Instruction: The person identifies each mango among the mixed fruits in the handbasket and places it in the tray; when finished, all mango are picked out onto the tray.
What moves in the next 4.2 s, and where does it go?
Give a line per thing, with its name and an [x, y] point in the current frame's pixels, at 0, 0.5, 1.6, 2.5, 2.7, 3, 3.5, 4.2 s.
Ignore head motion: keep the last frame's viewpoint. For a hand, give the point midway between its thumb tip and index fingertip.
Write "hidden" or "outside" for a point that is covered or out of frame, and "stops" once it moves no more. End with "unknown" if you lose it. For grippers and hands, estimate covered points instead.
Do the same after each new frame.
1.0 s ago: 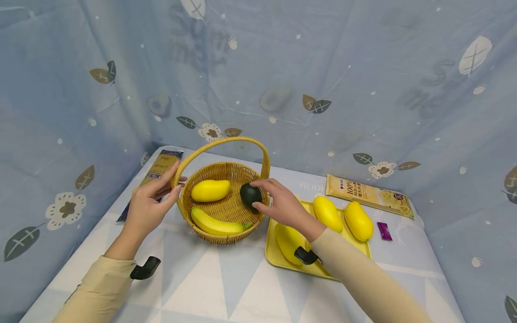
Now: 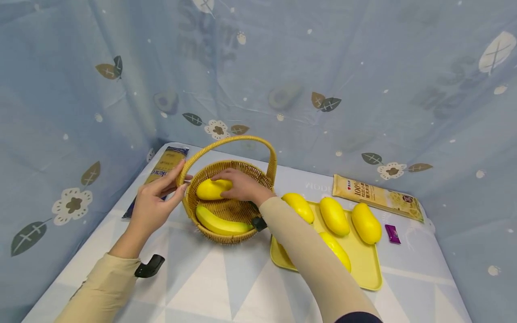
yellow mango: [214, 189] [214, 196] [218, 195] [267, 205] [282, 210] [311, 221] [359, 239] [366, 257]
right hand: [213, 188] [212, 195] [215, 193] [264, 203] [279, 208] [307, 218] [354, 238] [363, 254]

